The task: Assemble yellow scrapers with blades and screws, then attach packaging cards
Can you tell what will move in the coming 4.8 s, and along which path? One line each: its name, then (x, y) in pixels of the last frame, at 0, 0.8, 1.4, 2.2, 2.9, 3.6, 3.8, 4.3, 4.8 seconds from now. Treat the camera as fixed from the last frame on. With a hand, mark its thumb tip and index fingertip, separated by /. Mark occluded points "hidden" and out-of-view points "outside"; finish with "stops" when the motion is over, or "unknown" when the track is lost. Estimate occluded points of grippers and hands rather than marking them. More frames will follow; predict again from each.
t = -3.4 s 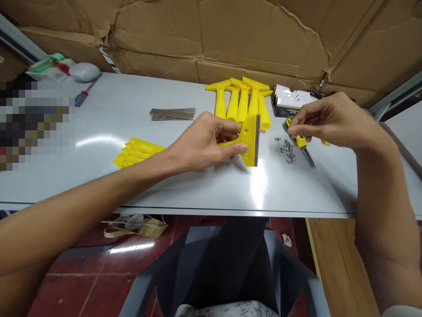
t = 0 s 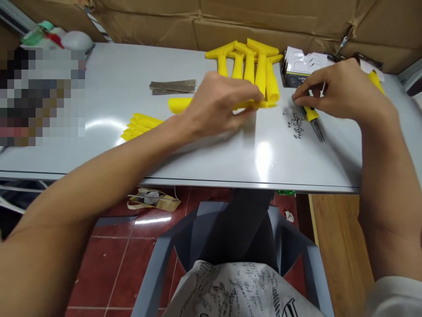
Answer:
yellow scraper with blade: (228, 105) (235, 126) (235, 132) (239, 125) (238, 123) (240, 105) (239, 109) (240, 111) (231, 118)
small metal screw: (293, 99) (287, 88) (264, 102) (265, 96) (265, 96) hidden hidden hidden hidden
left hand: (258, 110)/(256, 107) (270, 108)/(254, 101) (278, 118)/(260, 108) (280, 111)/(260, 104) (288, 107)/(258, 102) (271, 104)/(257, 103) (273, 113)/(251, 110) (266, 110)/(250, 112) (262, 128)/(265, 124)
right hand: (299, 105)/(299, 101) (288, 87)/(288, 86) (269, 93)/(266, 102) (271, 91)/(265, 94) (267, 91)/(269, 94) (261, 96)/(277, 93) (257, 109)/(275, 101) (271, 112)/(276, 101) (307, 102)/(300, 88)

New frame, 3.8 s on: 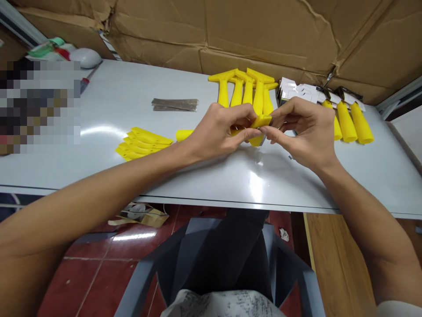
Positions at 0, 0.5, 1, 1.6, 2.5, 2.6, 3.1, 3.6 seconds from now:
yellow scraper with blade: (237, 132) (238, 133) (229, 139) (226, 136) (225, 133) stops
green and yellow screwdriver: hidden hidden (302, 132) (296, 104) (297, 99) (296, 101) (298, 97) (297, 98)
left hand: (268, 137)/(248, 133) (262, 134)/(248, 134) (258, 149)/(261, 145) (259, 154)/(255, 150) (257, 154)/(254, 151) (258, 154)/(253, 152) stops
right hand: (254, 134)/(270, 126) (267, 135)/(272, 126) (299, 125)/(293, 112) (293, 96)/(314, 67) (292, 96)/(312, 49) (292, 98)/(307, 55) (296, 93)/(318, 49) (296, 95)/(318, 51)

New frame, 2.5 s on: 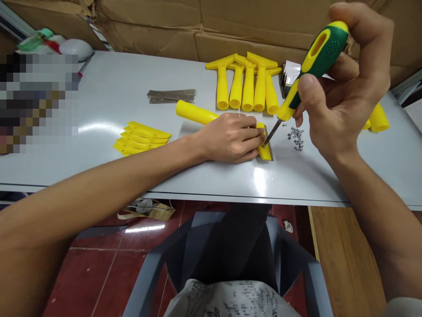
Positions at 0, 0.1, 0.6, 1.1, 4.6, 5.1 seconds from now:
right hand: (301, 76)/(327, 13) (300, 78)/(319, 23) (305, 73)/(332, 17) (305, 74)/(331, 19) unknown

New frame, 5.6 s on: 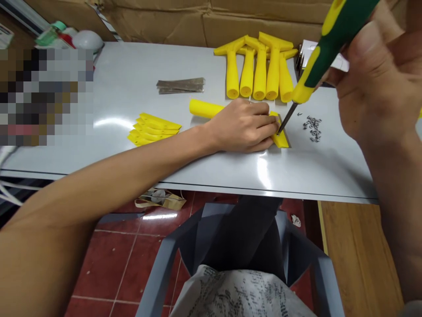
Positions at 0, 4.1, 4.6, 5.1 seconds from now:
bunch of yellow clamp plates: (154, 129) (168, 136) (175, 114) (166, 114)
left hand: (274, 137)/(269, 134) (173, 162)/(181, 114) (176, 127)/(185, 90) (188, 77)/(192, 75)

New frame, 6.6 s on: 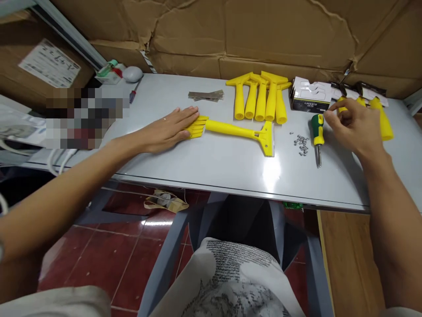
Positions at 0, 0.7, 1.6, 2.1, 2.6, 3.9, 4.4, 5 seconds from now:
yellow scraper with blade: (243, 132) (243, 132) (243, 132) (253, 134) (249, 134) (242, 130) (243, 126) (242, 131)
green and yellow screwdriver: (318, 136) (320, 135) (336, 123) (335, 62) hidden (280, 134) (281, 130) (278, 132)
bunch of yellow clamp plates: (194, 127) (197, 111) stops
stack of metal blades: (206, 95) (208, 94) (211, 88) stops
left hand: (188, 136)/(198, 113) (200, 96)/(205, 92) (217, 89)/(214, 88) (256, 142)/(261, 135) (254, 139)/(262, 135) (267, 131)/(255, 126) (269, 130)/(254, 126) (268, 132)/(254, 135)

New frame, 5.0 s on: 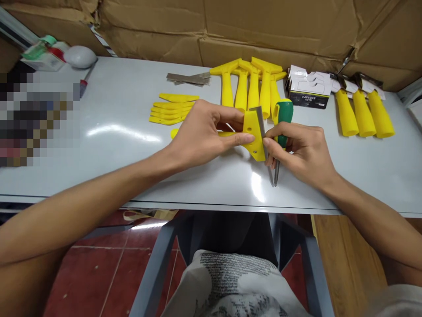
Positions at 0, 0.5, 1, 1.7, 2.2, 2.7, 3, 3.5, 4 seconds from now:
yellow scraper with blade: (234, 135) (231, 131) (233, 134) (233, 136) (231, 136) (232, 135) (231, 135) (249, 132) (244, 135)
green and yellow screwdriver: (282, 137) (281, 138) (282, 136) (281, 138) (278, 139) (278, 136) (279, 133) (291, 126) hidden
left hand: (268, 137)/(249, 138) (266, 135)/(250, 134) (269, 138)/(253, 135) (267, 144)/(252, 137) (264, 147)/(246, 141) (270, 145)/(249, 138) (272, 147)/(246, 136) (275, 138)/(259, 131) (268, 139)/(252, 132)
right hand: (260, 142)/(265, 149) (262, 145)/(265, 152) (264, 143)/(266, 150) (264, 141)/(266, 148) (261, 146)/(263, 150) (262, 144)/(265, 151) (263, 144)/(264, 150) (266, 135)/(273, 133) unknown

